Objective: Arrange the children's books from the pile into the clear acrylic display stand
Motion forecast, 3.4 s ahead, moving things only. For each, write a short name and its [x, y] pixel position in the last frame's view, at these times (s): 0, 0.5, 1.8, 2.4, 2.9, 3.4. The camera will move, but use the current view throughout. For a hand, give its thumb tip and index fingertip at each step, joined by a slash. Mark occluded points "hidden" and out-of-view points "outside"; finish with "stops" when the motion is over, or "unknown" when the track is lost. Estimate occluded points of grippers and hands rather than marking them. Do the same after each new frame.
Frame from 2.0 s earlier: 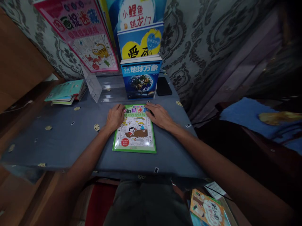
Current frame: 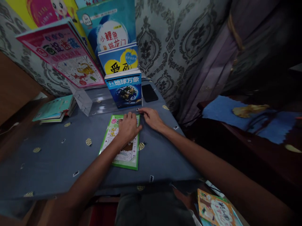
left hand: [141, 124]/[137, 119] [139, 123]/[136, 120] [136, 164]/[138, 153] [135, 164]/[138, 154] [135, 165]/[139, 154] [121, 143]/[123, 135]
right hand: [144, 114]/[136, 111] [145, 114]/[135, 110] [135, 127]/[129, 126] [141, 165]/[132, 160] [141, 168]/[132, 166] [137, 152]/[130, 150]

